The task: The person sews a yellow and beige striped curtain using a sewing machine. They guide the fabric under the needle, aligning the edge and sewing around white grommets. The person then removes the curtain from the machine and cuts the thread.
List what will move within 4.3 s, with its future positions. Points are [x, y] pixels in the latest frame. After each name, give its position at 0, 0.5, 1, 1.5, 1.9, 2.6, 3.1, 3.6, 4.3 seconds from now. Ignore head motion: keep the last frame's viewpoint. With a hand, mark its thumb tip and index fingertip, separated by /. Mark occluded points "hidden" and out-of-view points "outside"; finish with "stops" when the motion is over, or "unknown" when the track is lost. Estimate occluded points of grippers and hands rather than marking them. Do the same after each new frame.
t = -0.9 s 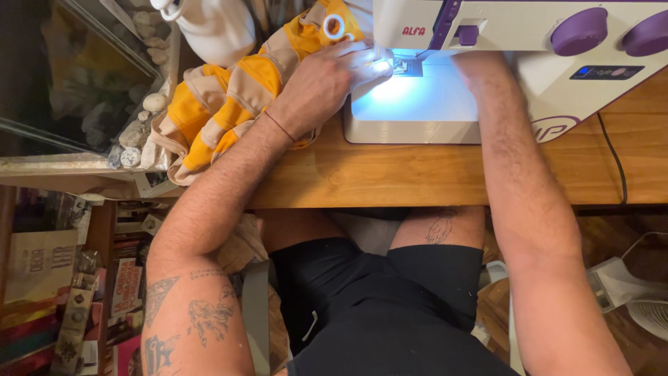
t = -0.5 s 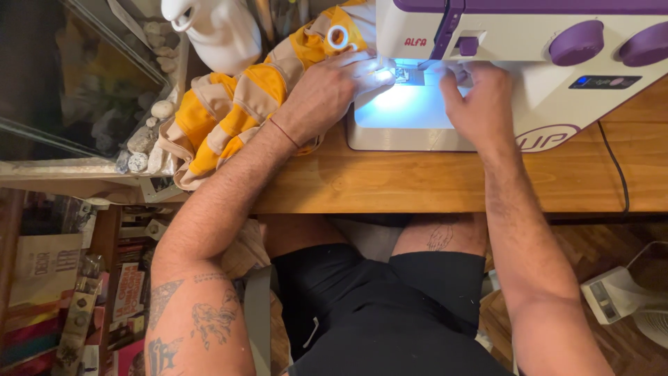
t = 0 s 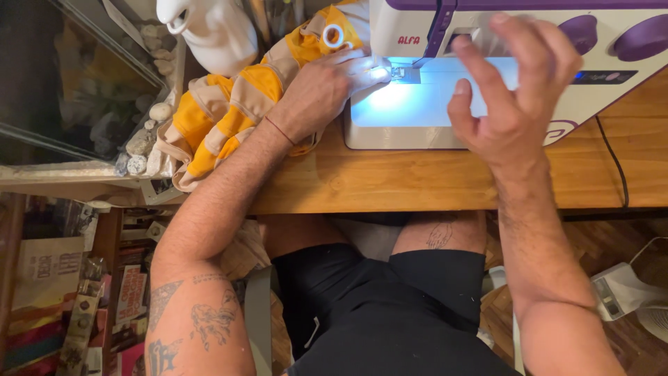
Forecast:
yellow and beige striped curtain: [246, 100] [245, 101] [244, 99] [246, 101] [248, 100] [252, 106] [223, 97] [228, 118] [245, 128]
left hand: [370, 85]/[388, 81] [359, 79]/[388, 76] [365, 74]/[390, 73] [361, 74]/[389, 70] [366, 77]/[382, 67] [354, 80]/[352, 81] [290, 51]/[312, 47] [354, 105]/[346, 71] [320, 102]/[314, 99]
right hand: [461, 75]/[462, 37] [475, 86]/[457, 43] [480, 88]/[471, 60] [460, 96]/[444, 96] [434, 66]/[450, 78] [463, 147]/[465, 118] outside [574, 184]/[576, 178] [636, 216]/[635, 209]

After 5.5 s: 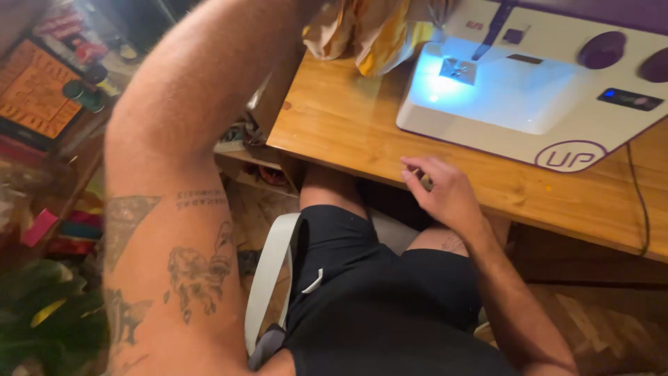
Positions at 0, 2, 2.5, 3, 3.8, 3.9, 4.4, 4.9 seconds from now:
yellow and beige striped curtain: [371, 29] [376, 96] hidden hidden hidden hidden [298, 231] [298, 231]
left hand: [322, 26]/[334, 23] [356, 134]/[346, 125] [303, 325]/[287, 305] outside outside outside outside outside
right hand: [405, 172]/[404, 161] [372, 348]/[379, 351] outside outside outside outside outside outside

